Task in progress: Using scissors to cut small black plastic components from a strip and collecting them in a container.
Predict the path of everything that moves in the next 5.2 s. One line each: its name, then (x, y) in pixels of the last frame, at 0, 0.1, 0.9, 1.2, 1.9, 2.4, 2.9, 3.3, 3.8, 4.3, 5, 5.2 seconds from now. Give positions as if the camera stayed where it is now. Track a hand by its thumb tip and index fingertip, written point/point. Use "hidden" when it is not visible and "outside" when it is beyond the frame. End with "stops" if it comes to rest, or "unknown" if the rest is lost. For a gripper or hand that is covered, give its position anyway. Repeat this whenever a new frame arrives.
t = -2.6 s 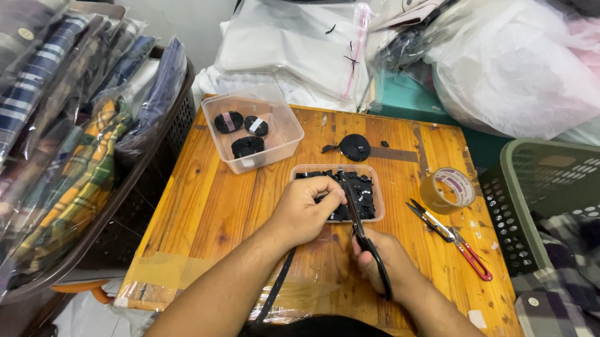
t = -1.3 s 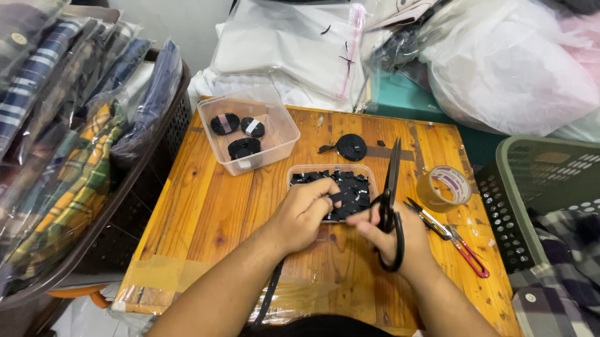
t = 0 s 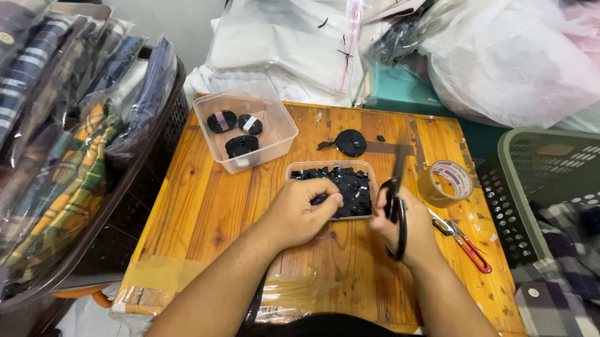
large black scissors: (395, 204) (389, 205) (363, 229) (361, 230) (356, 230) (355, 231) (355, 230) (389, 211) (387, 214) (417, 202) stops
long black strip: (261, 288) (259, 289) (259, 291) (259, 292) (259, 293) (259, 294) (259, 292) (259, 300) (271, 279) (267, 285) (292, 275) (293, 278)
left hand: (338, 193)/(342, 203) (334, 187)/(340, 197) (318, 175)/(326, 185) (330, 184)/(332, 199) (330, 186)/(333, 202) (328, 186)/(330, 202) (327, 186)/(330, 202) (323, 199)/(331, 209) (333, 192)/(345, 191) (350, 216)/(356, 206) (345, 219)/(351, 208) (350, 221)/(355, 222)
right hand: (367, 218)/(379, 210) (384, 230)/(374, 218) (367, 259)/(363, 250) (364, 263)/(361, 250) (354, 261)/(358, 253) (351, 257)/(361, 254) (345, 259)/(362, 257) (373, 217)/(374, 234) (364, 218)/(370, 223) (373, 213)/(392, 212) (374, 211)/(394, 211) (369, 214)/(390, 213)

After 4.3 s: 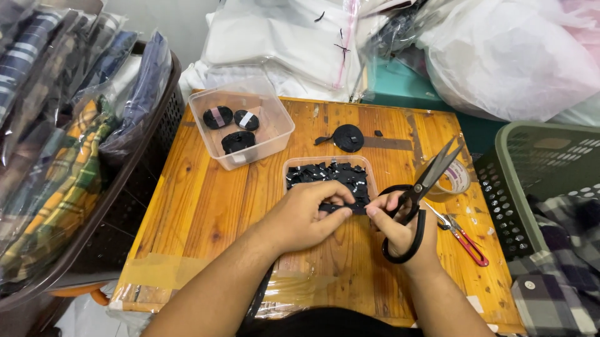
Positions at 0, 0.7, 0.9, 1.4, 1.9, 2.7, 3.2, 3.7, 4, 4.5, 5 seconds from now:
large black scissors: (415, 196) (420, 194) (416, 194) (382, 229) (361, 227) (358, 228) (357, 229) (356, 229) (357, 229) (375, 228) (404, 211)
long black strip: (265, 281) (291, 270) (292, 273) (286, 273) (293, 271) (294, 271) (293, 271) (292, 272) (293, 271) (294, 272) (297, 275)
left hand: (348, 210)/(354, 201) (343, 214)/(349, 203) (349, 216)/(354, 217) (329, 178)/(331, 189) (338, 189)/(333, 204) (338, 192)/(332, 209) (337, 192)/(331, 209) (336, 192)/(331, 208) (336, 192)/(332, 209) (342, 198)/(335, 211) (354, 225)/(347, 236)
right hand: (371, 208)/(390, 207) (372, 205)/(393, 206) (368, 208)/(388, 207) (389, 243)/(369, 242) (368, 253)/(357, 247) (361, 253)/(358, 251) (358, 251)/(360, 252) (358, 252)/(360, 254) (357, 252)/(362, 256) (360, 246)/(364, 242) (361, 226)/(382, 230)

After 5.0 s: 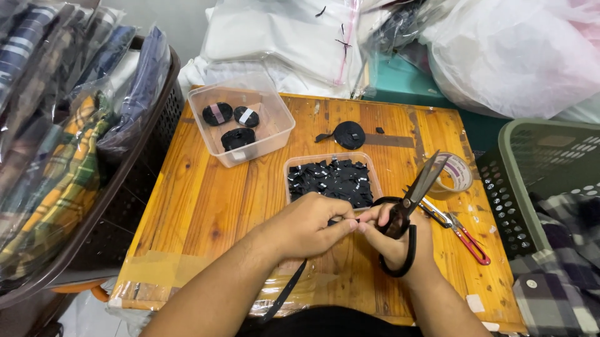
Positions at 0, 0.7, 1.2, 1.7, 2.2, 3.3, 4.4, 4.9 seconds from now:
large black scissors: (406, 210) (419, 199) (389, 217) (367, 234) (363, 231) (359, 228) (395, 178) (426, 170)
long black strip: (297, 274) (289, 267) (275, 259) (281, 262) (285, 267) (285, 267) (281, 266) (279, 262)
left hand: (355, 224)/(347, 235) (340, 215)/(344, 226) (331, 183)/(336, 195) (338, 185)/(343, 198) (346, 192)/(345, 206) (342, 188)/(343, 202) (340, 193)/(341, 204) (336, 206)/(337, 217)
right hand: (362, 225)/(383, 229) (373, 216)/(392, 214) (406, 238)/(375, 238) (377, 262)/(362, 251) (370, 258)/(361, 250) (359, 250)/(366, 256) (358, 196)/(373, 194) (380, 183)/(399, 185)

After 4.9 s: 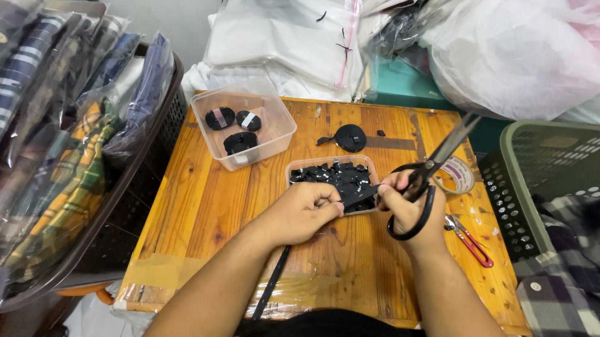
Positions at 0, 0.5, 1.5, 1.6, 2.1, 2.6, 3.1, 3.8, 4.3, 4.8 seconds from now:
large black scissors: (427, 172) (435, 176) (417, 186) (418, 186) (389, 205) (366, 237) (364, 235) (361, 232) (365, 230) (408, 186)
long black strip: (280, 265) (348, 189) (273, 276) (273, 276) (266, 284) (264, 298) stops
left hand: (337, 209)/(338, 220) (330, 183)/(325, 183) (345, 208)/(349, 213) (345, 206)/(349, 215) (333, 184)/(338, 195) (345, 195)/(347, 210) (343, 194)/(345, 210) (343, 194)/(345, 208) (343, 194)/(341, 209) (332, 209)/(344, 217)
right hand: (381, 186)/(399, 187) (390, 187)/(405, 188) (373, 200)/(390, 201) (375, 200)/(392, 200) (392, 228)/(371, 219) (369, 264)/(359, 255) (364, 259)/(361, 254) (359, 256)/(367, 259) (358, 253)/(369, 255) (364, 206)/(384, 204)

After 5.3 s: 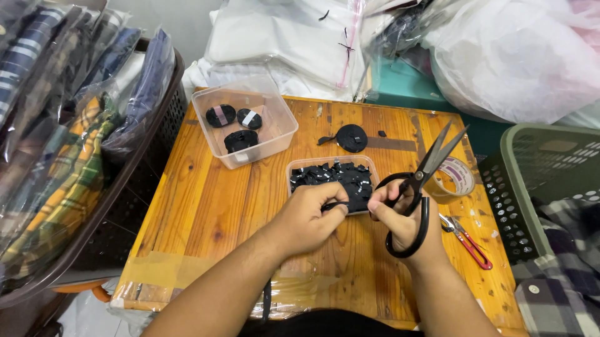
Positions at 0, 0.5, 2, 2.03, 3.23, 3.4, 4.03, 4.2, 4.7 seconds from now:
large black scissors: (417, 183) (394, 211) (357, 230) (357, 230) (404, 197) (400, 192) (417, 185) (417, 185) (394, 214)
long black strip: (267, 293) (268, 285) (272, 285) (272, 285) (269, 297) (271, 295) (276, 286) (279, 282) (287, 269)
left hand: (342, 207)/(346, 214) (344, 191)/(340, 204) (339, 191)/(338, 205) (339, 191)/(338, 205) (339, 195)/(345, 213) (334, 201)/(347, 213) (345, 208)/(350, 209) (350, 210)/(348, 219) (344, 191)/(343, 204)
right hand: (371, 202)/(391, 197) (400, 230)/(376, 230) (358, 251)/(360, 254) (358, 251)/(360, 254) (364, 214)/(386, 219) (359, 209)/(382, 214) (375, 206)/(392, 207) (375, 206)/(392, 207) (402, 238)/(375, 229)

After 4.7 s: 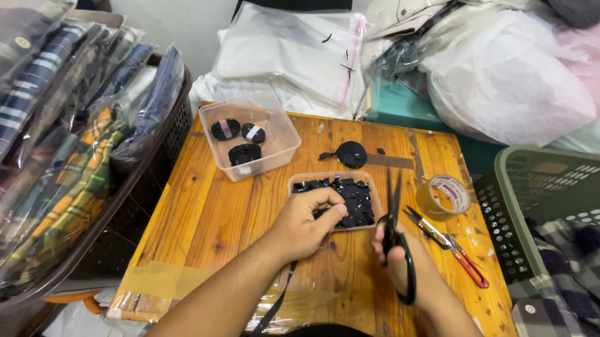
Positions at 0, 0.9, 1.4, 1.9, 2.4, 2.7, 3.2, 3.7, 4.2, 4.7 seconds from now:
large black scissors: (392, 230) (360, 244) (358, 245) (357, 245) (385, 233) (404, 209) (423, 204) (389, 229) (362, 244) (358, 242)
long black strip: (287, 283) (290, 283) (289, 285) (289, 285) (289, 288) (286, 297) (281, 294) (278, 280) (284, 280) (286, 282)
left hand: (344, 206)/(343, 219) (344, 207)/(343, 220) (343, 209)/(342, 221) (342, 207)/(341, 220) (343, 212)/(342, 225) (339, 220)/(344, 232) (345, 225)/(345, 233) (338, 201)/(338, 213) (338, 200)/(342, 212) (341, 204)/(344, 216)
right hand: (400, 253)/(374, 245) (364, 272)/(358, 268) (362, 270)/(358, 268) (358, 268)/(359, 271) (354, 253)/(374, 250) (363, 226)/(387, 232) (380, 219)/(397, 224) (397, 247)/(375, 245) (368, 264)/(361, 267) (363, 267)/(358, 265)

